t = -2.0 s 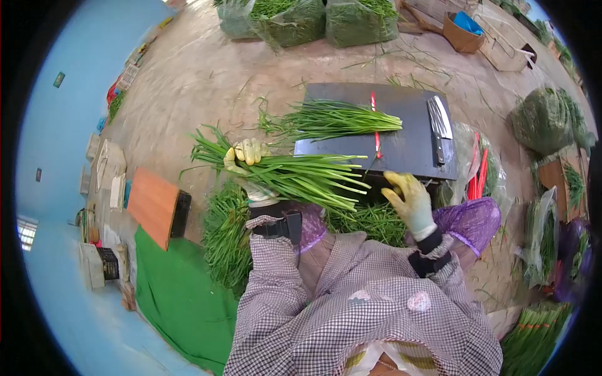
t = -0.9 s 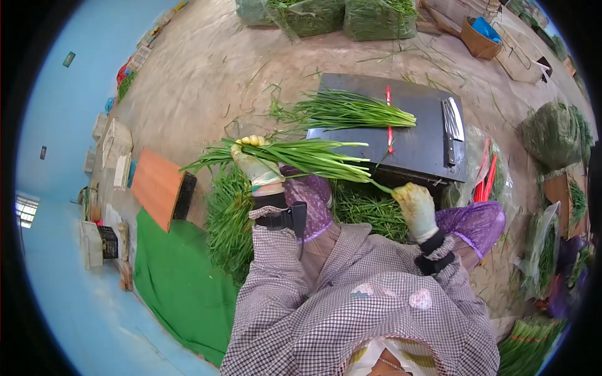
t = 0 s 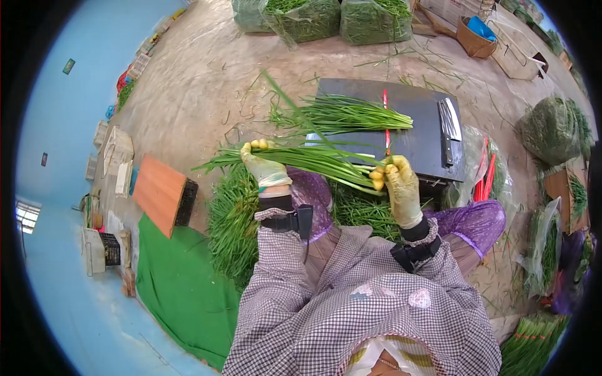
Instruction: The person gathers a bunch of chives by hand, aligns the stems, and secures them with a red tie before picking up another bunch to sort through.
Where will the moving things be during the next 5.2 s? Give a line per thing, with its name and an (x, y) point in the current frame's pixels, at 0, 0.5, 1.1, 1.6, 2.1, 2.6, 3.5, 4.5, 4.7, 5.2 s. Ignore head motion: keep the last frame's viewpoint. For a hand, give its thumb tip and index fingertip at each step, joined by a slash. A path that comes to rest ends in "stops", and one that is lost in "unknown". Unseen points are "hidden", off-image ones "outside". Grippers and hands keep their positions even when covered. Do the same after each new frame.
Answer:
bunch of green chives: (296, 158) (289, 156) (288, 158) (296, 155) (294, 155) (301, 159) (302, 168) (290, 168) (309, 171) (321, 145)
left hand: (246, 142)/(254, 145) (234, 142)/(242, 146) (232, 143)/(239, 153) (238, 136)/(247, 148) (234, 140)/(241, 150) (249, 133)/(257, 145) (246, 134)/(254, 148) (233, 138)/(239, 154) (257, 128)/(262, 143) (298, 123)/(306, 124)
right hand: (390, 165)/(383, 163) (389, 197)/(394, 181) (412, 184)/(405, 187) (356, 206)/(347, 208) (368, 197)/(372, 172) (374, 184)/(379, 170) (417, 180)/(417, 176) (416, 226)/(422, 220) (391, 179)/(392, 151) (367, 194)/(362, 196)

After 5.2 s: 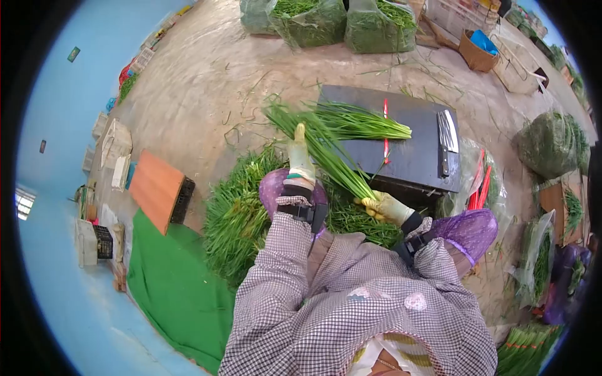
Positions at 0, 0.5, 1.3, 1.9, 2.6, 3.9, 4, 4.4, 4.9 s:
bunch of green chives: (322, 150) (323, 164) (315, 140) (345, 117) (344, 126) hidden hidden hidden hidden
bunch of green chives: hidden hidden hidden hidden hidden (247, 258) (247, 258) (213, 272) (201, 259)
left hand: (300, 128)/(308, 129) (357, 184)/(369, 188) (343, 143)/(347, 135) (375, 120)/(372, 101) (383, 139)/(382, 120) (261, 223)/(267, 217) (260, 225)/(264, 219) (224, 269)/(227, 255) (235, 267)/(238, 258)
right hand: (364, 201)/(359, 203) (360, 200)/(368, 191) (370, 175)/(367, 149) (398, 126)/(390, 116) (399, 146)/(402, 146) (264, 230)/(271, 216) (242, 219)/(235, 199) (251, 218)/(238, 200) (218, 225)/(223, 228)

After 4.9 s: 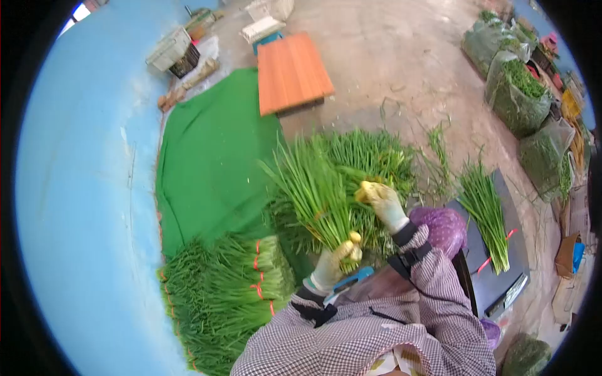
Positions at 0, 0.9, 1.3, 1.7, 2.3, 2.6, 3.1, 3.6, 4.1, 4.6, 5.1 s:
bunch of green chives: (318, 199) (490, 310) (492, 326) (502, 290) (476, 253) (469, 219) (488, 245) (471, 225) (493, 262) (476, 246) (474, 254)
left hand: (348, 244)/(356, 238) (448, 296)/(464, 280) (474, 322)/(503, 297) (510, 306)/(504, 309) (485, 197)/(484, 206) (476, 172)/(476, 183) (499, 205)/(498, 214) (481, 169)/(475, 181) (511, 214)/(501, 225) (491, 194)/(481, 208) (492, 199)/(483, 211)
right hand: (363, 189)/(361, 193) (498, 301)/(496, 293) (494, 318)/(497, 308) (503, 301)/(499, 276) (457, 315)/(457, 306) (463, 336)/(467, 330) (489, 288)/(494, 284) (447, 321)/(451, 315) (492, 298)/(493, 290) (471, 312)/(474, 308) (483, 309)/(479, 304)

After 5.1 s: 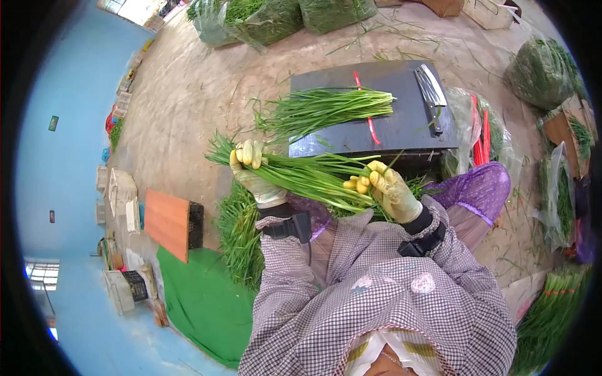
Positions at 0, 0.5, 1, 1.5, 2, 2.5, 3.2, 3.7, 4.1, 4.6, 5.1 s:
bunch of green chives: (293, 175) (278, 177) (288, 179) (280, 179) (281, 178) (286, 173) (292, 169) (295, 167) (275, 165) (284, 159) (300, 152)
left hand: (232, 152)/(242, 164) (213, 162)/(221, 172) (227, 154)/(239, 169) (217, 160)/(227, 173) (218, 159)/(229, 173) (224, 153)/(232, 166) (235, 148)/(245, 161) (240, 149)/(249, 157) (216, 161)/(223, 164) (224, 156)/(232, 158) (240, 153)/(248, 152)
right hand: (372, 174)/(363, 178) (396, 198)/(393, 187) (342, 188)/(332, 190) (391, 197)/(391, 181) (373, 186)/(371, 190) (351, 210)/(341, 173) (339, 191)/(331, 178) (350, 176)/(341, 171) (390, 199)/(386, 196) (351, 162)/(346, 157) (311, 175)/(310, 155)

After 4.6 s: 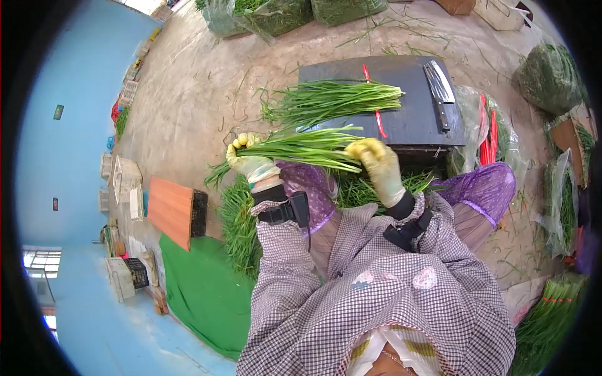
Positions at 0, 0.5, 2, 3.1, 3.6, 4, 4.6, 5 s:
bunch of green chives: (290, 149) (306, 141) (299, 135) (301, 153) (306, 165) (286, 171) (284, 171) (295, 158)
left hand: (230, 143)/(238, 145) (246, 141)/(254, 140) (243, 143)/(245, 141) (237, 137)/(243, 146) (241, 138)/(249, 154) (222, 149)/(228, 159) (223, 146)/(232, 160) (237, 133)/(247, 149)
right hand: (357, 153)/(353, 148) (317, 165)/(317, 145) (342, 141)/(334, 140) (359, 152)/(350, 146) (379, 163)/(372, 156) (404, 188)/(408, 181) (401, 194)/(404, 193) (348, 180)/(339, 175)

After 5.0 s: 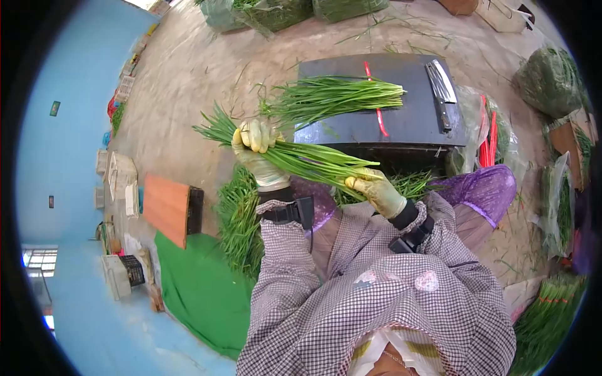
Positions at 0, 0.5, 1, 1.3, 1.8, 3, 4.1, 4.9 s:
bunch of green chives: (296, 158) (283, 155) (297, 152) (287, 152) (296, 150) (306, 106) hidden hidden
bunch of green chives: hidden hidden hidden hidden hidden hidden (238, 249) (200, 265)
left hand: (236, 131)/(247, 148) (227, 136)/(238, 147) (236, 132)/(246, 141) (224, 136)/(232, 149) (236, 117)/(244, 135) (272, 110)/(279, 101) (246, 235)/(264, 226) (224, 262)/(224, 244)
right hand: (350, 181)/(341, 175) (393, 194)/(399, 187) (360, 173)/(362, 171) (391, 175)/(394, 161) (389, 151)/(391, 137) (376, 99)/(371, 90) (239, 223)/(235, 198) (243, 278)/(213, 255)

